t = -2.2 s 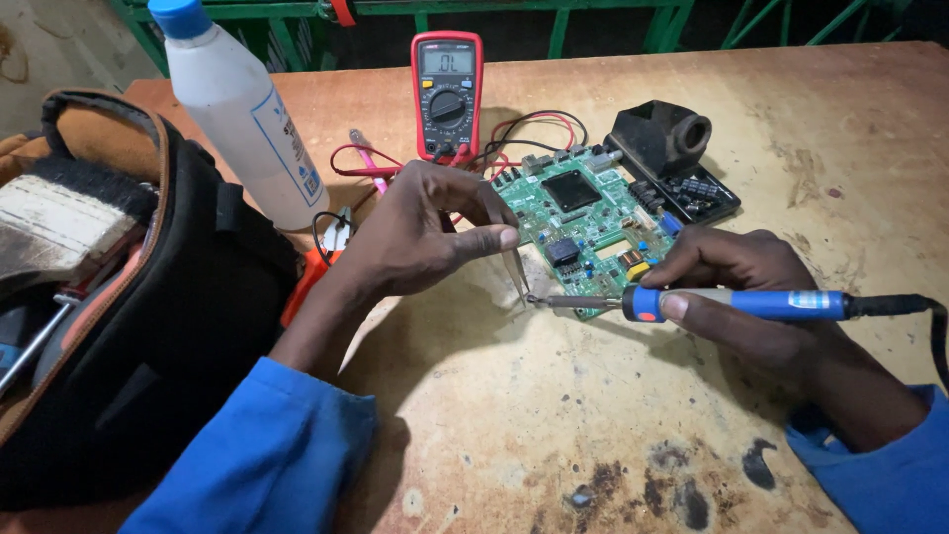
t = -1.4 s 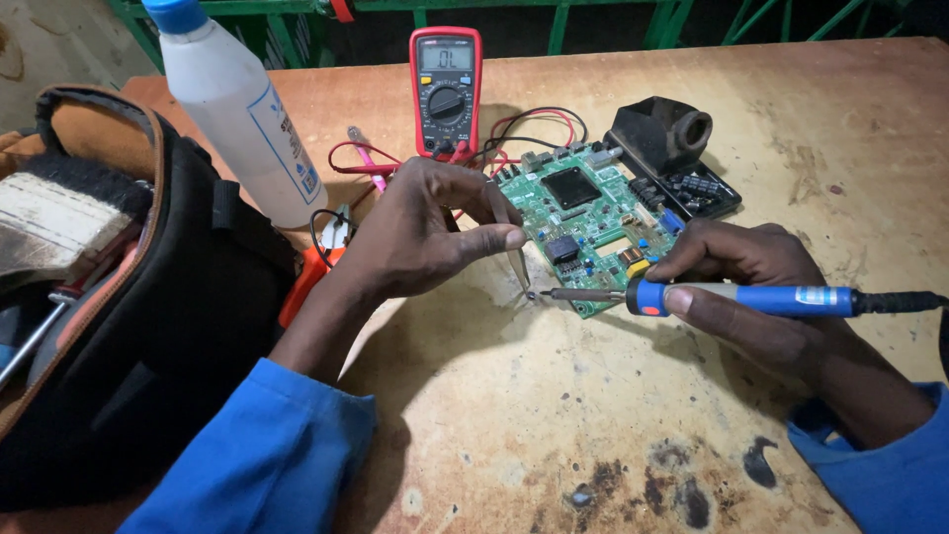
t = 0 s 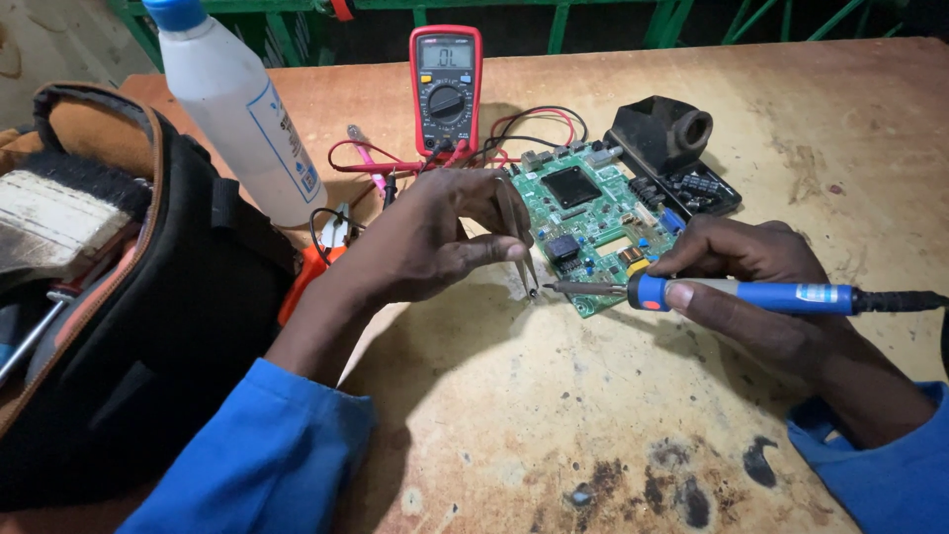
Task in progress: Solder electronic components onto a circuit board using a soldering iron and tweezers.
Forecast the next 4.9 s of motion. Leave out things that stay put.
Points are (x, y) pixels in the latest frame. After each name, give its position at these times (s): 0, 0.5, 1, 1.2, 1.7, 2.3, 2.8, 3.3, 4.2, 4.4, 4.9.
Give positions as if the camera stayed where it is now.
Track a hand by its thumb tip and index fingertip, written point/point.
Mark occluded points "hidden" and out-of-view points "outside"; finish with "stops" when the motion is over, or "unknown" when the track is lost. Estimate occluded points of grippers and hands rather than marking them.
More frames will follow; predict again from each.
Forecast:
blue soldering iron: (718, 295) (717, 298) (717, 297) (717, 299) (687, 314) (679, 319) (684, 323) (684, 325) (694, 316) stops
metal tweezers: (517, 240) (517, 241) (518, 241) (512, 233) (504, 222) (504, 221) (503, 221) (504, 219) (498, 208) stops
tiny black electronic component: (532, 292) (534, 293) (533, 293) (528, 285) (526, 273) (525, 272) (526, 272) (526, 273) (521, 260) stops
left hand: (532, 251)/(519, 242) (532, 249)/(518, 240) (535, 247)/(514, 244) (527, 245)/(512, 235) (518, 228)/(503, 232) (517, 226)/(502, 231) (517, 225)/(504, 229) (514, 228)/(503, 230) (514, 217)/(504, 213) stops
right hand: (673, 290)/(658, 279) (669, 291)/(660, 281) (671, 292)/(657, 282) (670, 295)/(659, 283) (635, 304)/(626, 287) (631, 312)/(627, 293) (637, 317)/(628, 298) (635, 314)/(627, 297) (647, 302)/(637, 284) stops

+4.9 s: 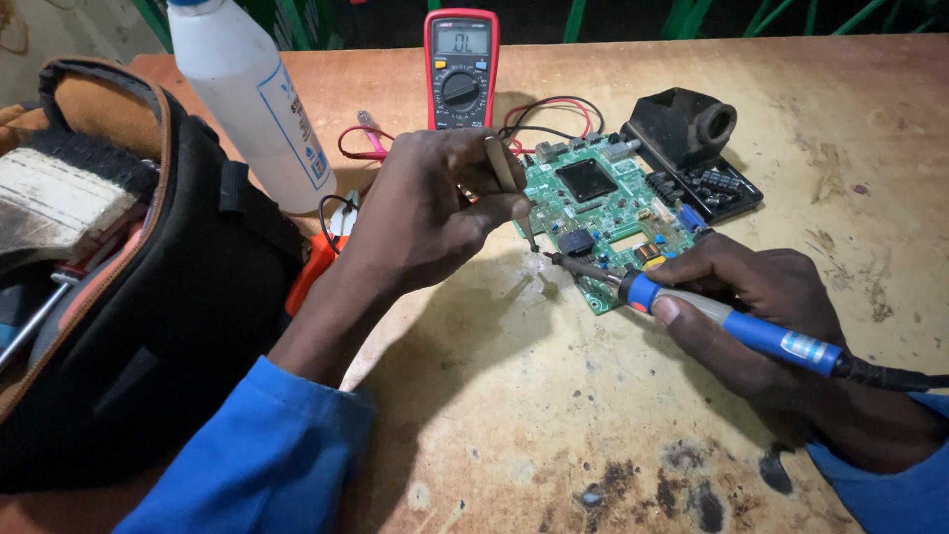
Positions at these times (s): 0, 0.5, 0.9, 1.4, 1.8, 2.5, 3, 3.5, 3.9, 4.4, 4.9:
blue soldering iron: (712, 316) (716, 314) (879, 210) (878, 196) (901, 181) (852, 195) (826, 211) (822, 214) (808, 219) (803, 222) (794, 209)
metal tweezers: (513, 194) (510, 190) (553, 204) (702, 129) (584, 104) (607, 204) (538, 215) (564, 203) (581, 214) (597, 232) (581, 219)
green circuit board: (605, 220) (605, 220) (605, 220) (605, 220) (605, 220) (609, 233) (543, 259) (556, 263) stops
left hand: (525, 204)/(512, 202) (525, 201)/(514, 194) (562, 205)/(545, 208) (715, 142)/(710, 135) (600, 115)/(594, 105) (613, 195)/(598, 197) (542, 198)/(529, 199) (592, 215)/(572, 214) (586, 244)/(579, 226) (593, 259)/(581, 251) (587, 246)/(582, 244)
right hand: (663, 302)/(653, 282) (667, 298)/(658, 279) (837, 161)/(843, 170) (848, 154)/(847, 157) (880, 136)/(881, 149) (823, 158)/(824, 163) (792, 171)/(786, 167) (785, 177)/(787, 166) (763, 185)/(765, 176) (757, 190)/(753, 183) (756, 183)/(754, 174)

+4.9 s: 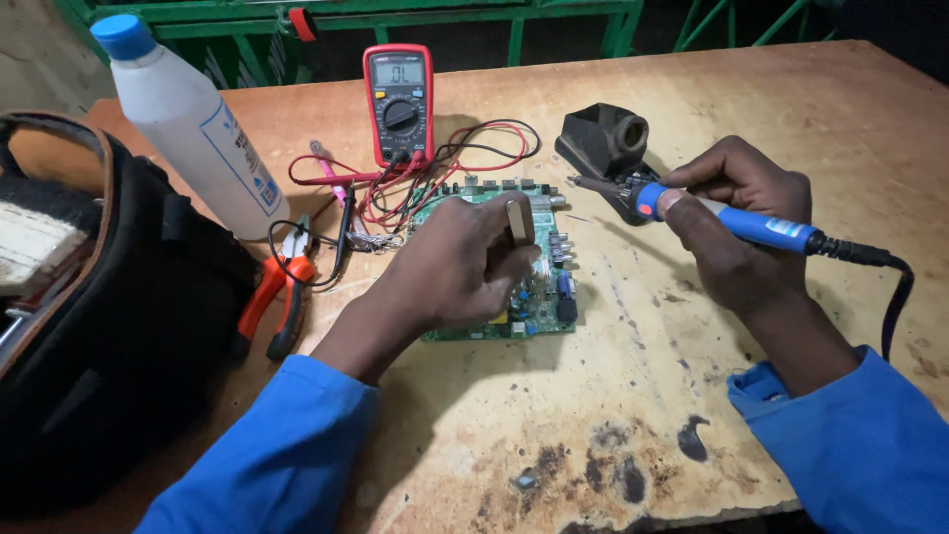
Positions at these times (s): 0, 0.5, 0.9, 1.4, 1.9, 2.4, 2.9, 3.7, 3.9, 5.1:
blue soldering iron: (703, 212) (740, 203) (806, 179) (797, 179) (631, 223) (591, 235) (577, 174) (563, 205) (564, 205) (580, 202)
metal tweezers: (519, 233) (513, 191) (609, 137) (594, 140) (338, 194) (335, 203) (359, 207) (301, 186) (359, 245) (355, 320)
left hand: (527, 257)/(521, 256) (535, 207)/(517, 217) (618, 142)/(605, 147) (605, 147)/(591, 153) (348, 180)/(339, 189) (335, 191)/(342, 200) (364, 198)/(376, 202) (305, 178)/(299, 193) (380, 236)/(364, 241) (352, 225)/(361, 206)
right hand: (668, 191)/(668, 183) (704, 176)/(710, 167) (785, 145)/(787, 146) (773, 144)/(773, 153) (591, 226)/(585, 204) (554, 284)/(565, 222) (541, 224)/(548, 164) (540, 253)/(528, 198) (547, 254)/(532, 197) (571, 232)/(552, 190)

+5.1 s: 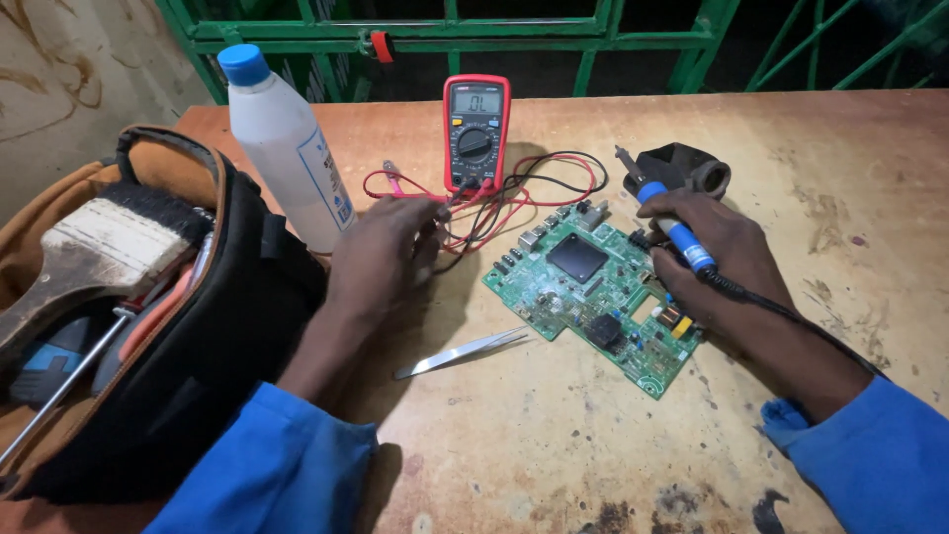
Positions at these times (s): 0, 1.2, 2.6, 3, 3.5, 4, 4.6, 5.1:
blue soldering iron: (670, 225) (664, 245) (633, 235) (705, 203) (684, 223) (693, 252) stops
green circuit board: (601, 292) (585, 300) (573, 292) (592, 297) (592, 297) (609, 310) (604, 309) (600, 303)
left hand: (437, 230)/(446, 212) (580, 333)/(554, 345) (532, 282)/(505, 312) (543, 274)/(539, 281) (571, 275)/(562, 283) (584, 262)/(577, 261) (616, 301)/(601, 308) (586, 313)/(579, 307)
right hand: (658, 255)/(641, 211) (650, 285)/(629, 242) (614, 273)/(604, 242) (677, 234)/(672, 204) (618, 275)/(645, 217) (625, 294)/(652, 255) (628, 292)/(650, 253) (656, 330)/(654, 247)

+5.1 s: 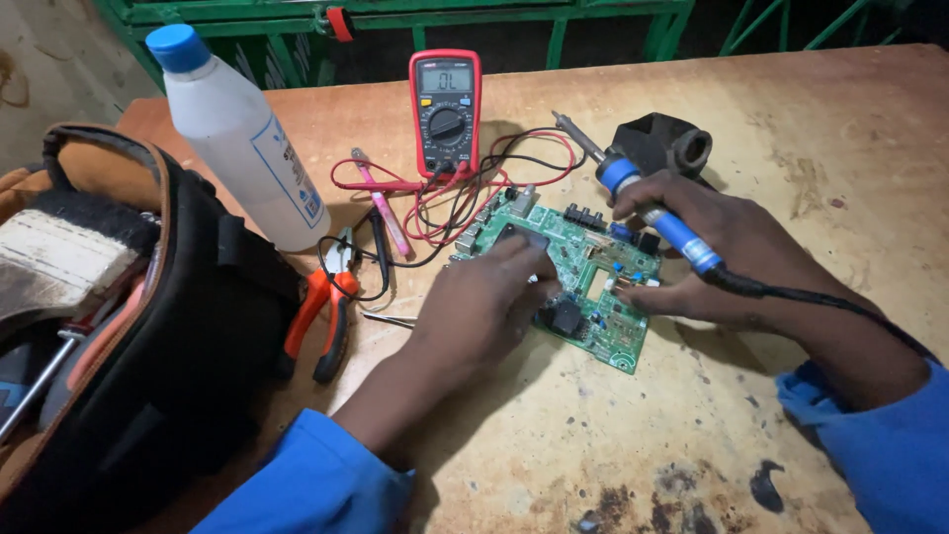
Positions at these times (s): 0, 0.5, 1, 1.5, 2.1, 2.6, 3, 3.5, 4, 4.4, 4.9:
blue soldering iron: (652, 214) (649, 224) (651, 232) (648, 223) (781, 133) (671, 122) (639, 147) (635, 153) stops
left hand: (552, 287)/(545, 281) (562, 296)/(552, 296) (564, 295)/(565, 286) (559, 265)/(558, 266) (500, 295)/(536, 284) (537, 305)/(556, 283) (534, 255)/(547, 256) (539, 262)/(563, 268) (544, 261)/(564, 267) (544, 263)/(561, 261) (546, 258)/(556, 252)
right hand: (623, 299)/(617, 215) (628, 282)/(615, 227) (598, 284)/(615, 234) (596, 274)/(610, 228) (762, 108)/(730, 106) (638, 91)/(638, 149) (607, 117)/(628, 176) (607, 121)/(625, 181) (603, 123)/(639, 182) stops

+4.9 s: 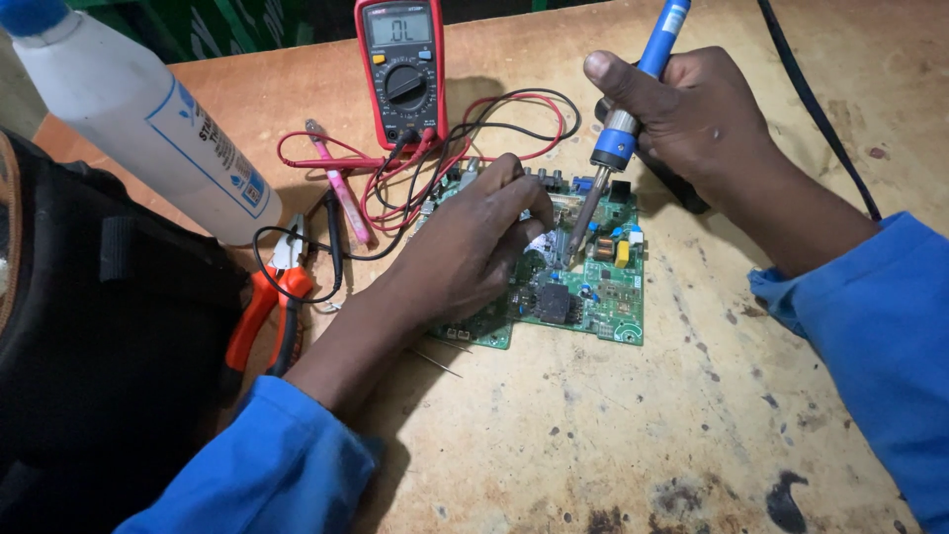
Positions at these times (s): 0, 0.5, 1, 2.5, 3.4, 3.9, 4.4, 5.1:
left hand: (533, 228)/(544, 221) (524, 231)/(541, 224) (525, 230)/(539, 221) (533, 221)/(538, 215) (496, 232)/(504, 232) (512, 236)/(509, 232) stops
right hand: (587, 63)/(634, 138) (595, 55)/(663, 128) (599, 53)/(665, 129) (595, 56)/(661, 133) stops

